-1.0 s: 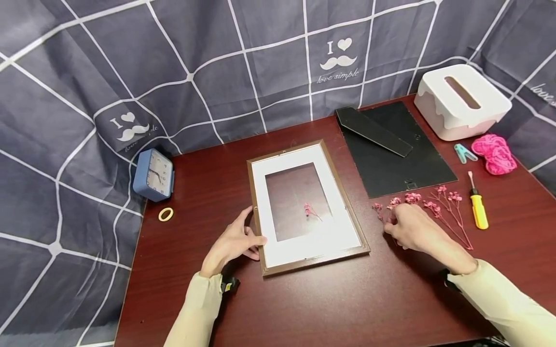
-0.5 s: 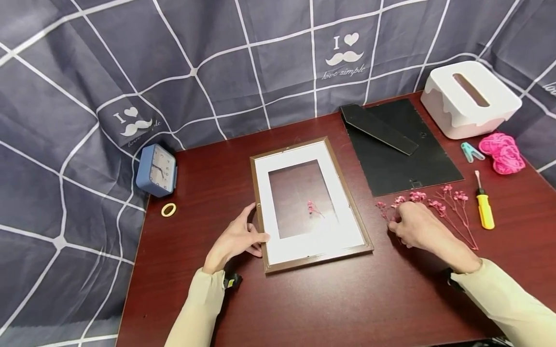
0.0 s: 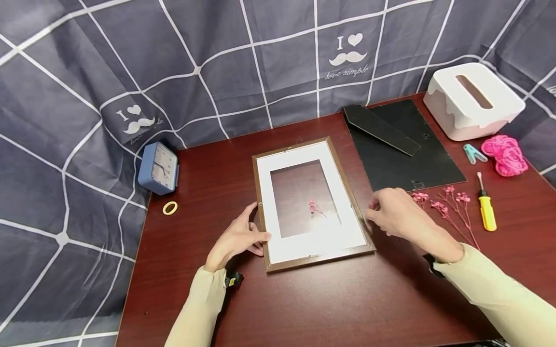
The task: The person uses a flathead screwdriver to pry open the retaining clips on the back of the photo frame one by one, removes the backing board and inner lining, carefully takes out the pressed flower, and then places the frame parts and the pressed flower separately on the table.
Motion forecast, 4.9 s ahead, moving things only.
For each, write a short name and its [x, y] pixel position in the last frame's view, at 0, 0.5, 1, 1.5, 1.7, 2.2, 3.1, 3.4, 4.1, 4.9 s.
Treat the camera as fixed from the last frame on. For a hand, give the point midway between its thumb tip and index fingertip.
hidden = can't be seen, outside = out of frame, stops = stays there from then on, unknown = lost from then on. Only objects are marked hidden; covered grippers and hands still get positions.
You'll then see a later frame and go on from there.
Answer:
small pink pressed flower sprig: [316, 209] [316, 209] [315, 208] [317, 206] [327, 204] [395, 210] [437, 230] stops
left hand: [267, 219] [267, 219] [268, 220] [268, 220] [268, 220] [268, 219] [267, 220] [267, 219] [286, 238] [280, 239]
right hand: [369, 216] [331, 214] [330, 213] [328, 215] [337, 217] [402, 224] [450, 239] [403, 229] [363, 230] [362, 230]

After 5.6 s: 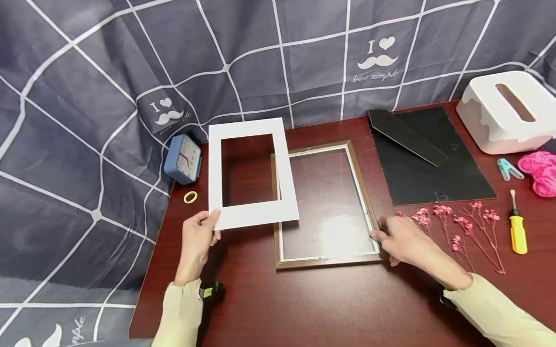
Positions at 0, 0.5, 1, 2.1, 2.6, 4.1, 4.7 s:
white rectangular mat board: [249, 172] [233, 180] stops
brown wooden photo frame: [325, 202] [325, 202] [325, 202] [331, 215] [329, 219] [335, 252] [332, 262]
clear plastic sheet: [325, 202] [325, 202] [325, 202] [330, 215] [328, 219] [360, 135] [328, 150]
left hand: [223, 215] [206, 214] [205, 221] [287, 241] [292, 244] [288, 281] [280, 293]
right hand: [378, 236] [378, 236] [378, 236] [389, 247] [389, 253] [426, 130] [367, 112]

